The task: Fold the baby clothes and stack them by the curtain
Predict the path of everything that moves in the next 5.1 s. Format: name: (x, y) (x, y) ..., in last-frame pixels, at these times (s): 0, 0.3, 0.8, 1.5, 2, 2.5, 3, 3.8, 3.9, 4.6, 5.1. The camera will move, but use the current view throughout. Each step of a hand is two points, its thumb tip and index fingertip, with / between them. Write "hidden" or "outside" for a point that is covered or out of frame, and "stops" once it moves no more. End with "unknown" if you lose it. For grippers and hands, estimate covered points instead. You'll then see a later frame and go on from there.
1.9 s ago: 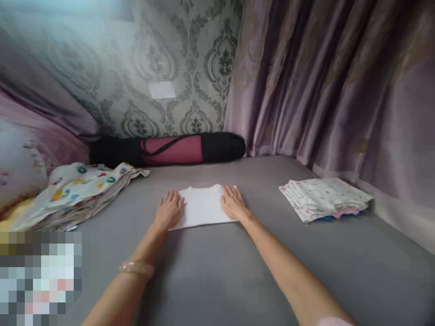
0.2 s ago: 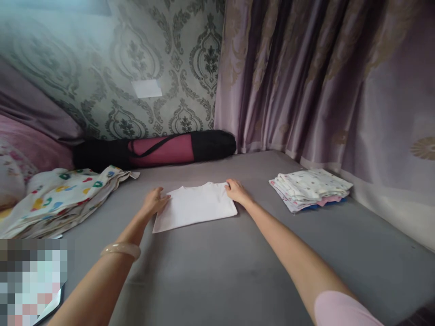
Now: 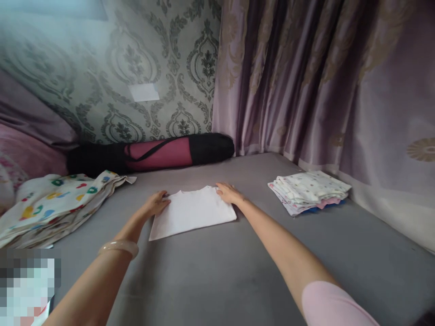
white baby top: (193, 211) (193, 210) (191, 199) (194, 231) stops
right hand: (218, 190)/(215, 185) (216, 191)/(214, 188) (221, 179)/(218, 177) (244, 232)/(229, 234) (213, 221)/(202, 213) (199, 216)/(197, 206) unknown

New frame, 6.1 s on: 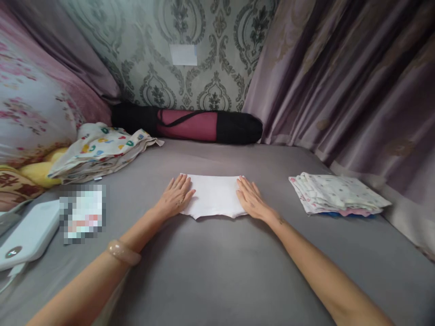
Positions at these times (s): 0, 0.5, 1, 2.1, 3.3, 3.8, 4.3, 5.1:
white baby top: (214, 196) (214, 196) (214, 196) (214, 196) (213, 199) (213, 201) (291, 206) (353, 185)
left hand: (194, 193)/(190, 180) (208, 215)/(208, 196) (208, 201)/(209, 188) (198, 188)/(193, 178) unknown
right hand: (237, 194)/(236, 182) (223, 211)/(216, 198) (216, 201)/(212, 187) (229, 186)/(232, 177) (245, 193)/(247, 193) (241, 195)/(243, 188) (319, 203)/(321, 185) (406, 188)/(385, 176)

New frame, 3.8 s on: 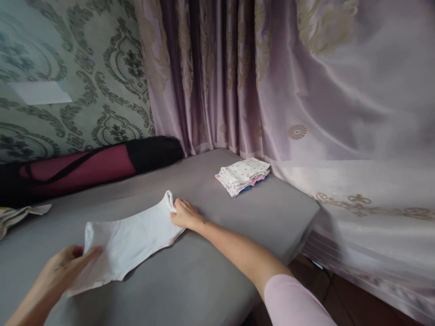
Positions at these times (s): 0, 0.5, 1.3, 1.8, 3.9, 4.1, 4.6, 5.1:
white baby top: (133, 241) (202, 201) (242, 151) (213, 170) stops
colorful letter-print baby shirt: (12, 216) (12, 216) (12, 216) (12, 216) (12, 216) (12, 216) (12, 216) outside
left hand: (99, 245)/(90, 261) (176, 186)/(167, 173) (232, 170)/(229, 163) (218, 182)/(217, 176) (151, 205)/(153, 201) (76, 221)/(79, 216) outside unknown
right hand: (173, 214)/(175, 206) (227, 186)/(226, 172) (267, 153)/(259, 149) (257, 160)/(257, 154) (160, 222)/(161, 211) stops

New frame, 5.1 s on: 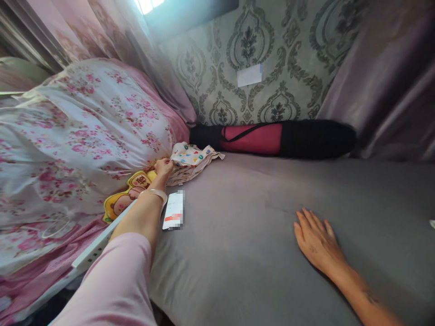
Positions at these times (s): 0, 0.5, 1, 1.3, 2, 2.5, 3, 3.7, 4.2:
colorful letter-print baby shirt: (195, 154) (208, 149) (253, 196) (268, 223) (294, 193) (285, 194) (295, 211) (294, 225) (302, 218)
right hand: (298, 225)/(298, 213) (299, 225)/(298, 213) (303, 223)/(300, 208) (297, 226)/(305, 198) (319, 171)/(314, 175) (339, 179)/(336, 174) (352, 194)/(335, 196) (323, 210)/(328, 220) (393, 204)/(368, 195)

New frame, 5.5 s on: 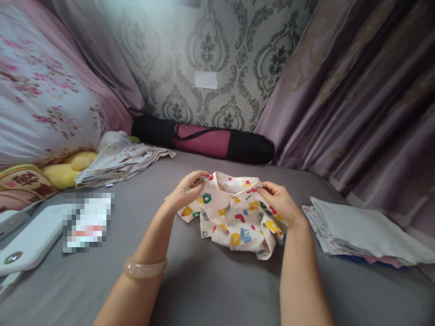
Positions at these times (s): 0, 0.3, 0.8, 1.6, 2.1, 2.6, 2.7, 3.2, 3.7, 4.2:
colorful letter-print baby shirt: (231, 216) (233, 215) (239, 223) (253, 183) (262, 179) (248, 165) (256, 161) (242, 183) (250, 177) (259, 181)
left hand: (206, 184)/(212, 177) (208, 181)/(215, 181) (213, 196)/(209, 199) (220, 116)/(217, 110) (203, 80)/(207, 80) (207, 92)/(210, 95) (204, 86)/(209, 89) (214, 111)/(212, 119) (217, 119)/(211, 126) (218, 121)/(213, 127)
right hand: (255, 188)/(252, 188) (260, 186)/(256, 187) (262, 191)/(260, 196) (332, 135)/(325, 131) (369, 100)/(345, 101) (335, 108)/(323, 108) (325, 112)/(314, 113) (309, 125)/(301, 126) (324, 138)/(307, 145) (317, 139)/(300, 144)

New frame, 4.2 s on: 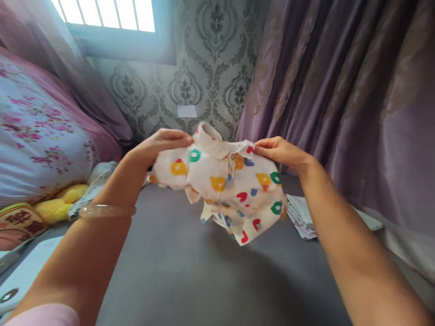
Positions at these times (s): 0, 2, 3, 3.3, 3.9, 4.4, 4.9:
colorful letter-print baby shirt: (228, 184) (221, 303) (213, 259) (215, 245) stops
right hand: (253, 152)/(250, 156) (355, 148)/(314, 132) (236, 202)/(231, 200) (235, 195)/(231, 195) (227, 191)/(228, 195) (227, 190)/(228, 193) (255, 202)/(256, 204)

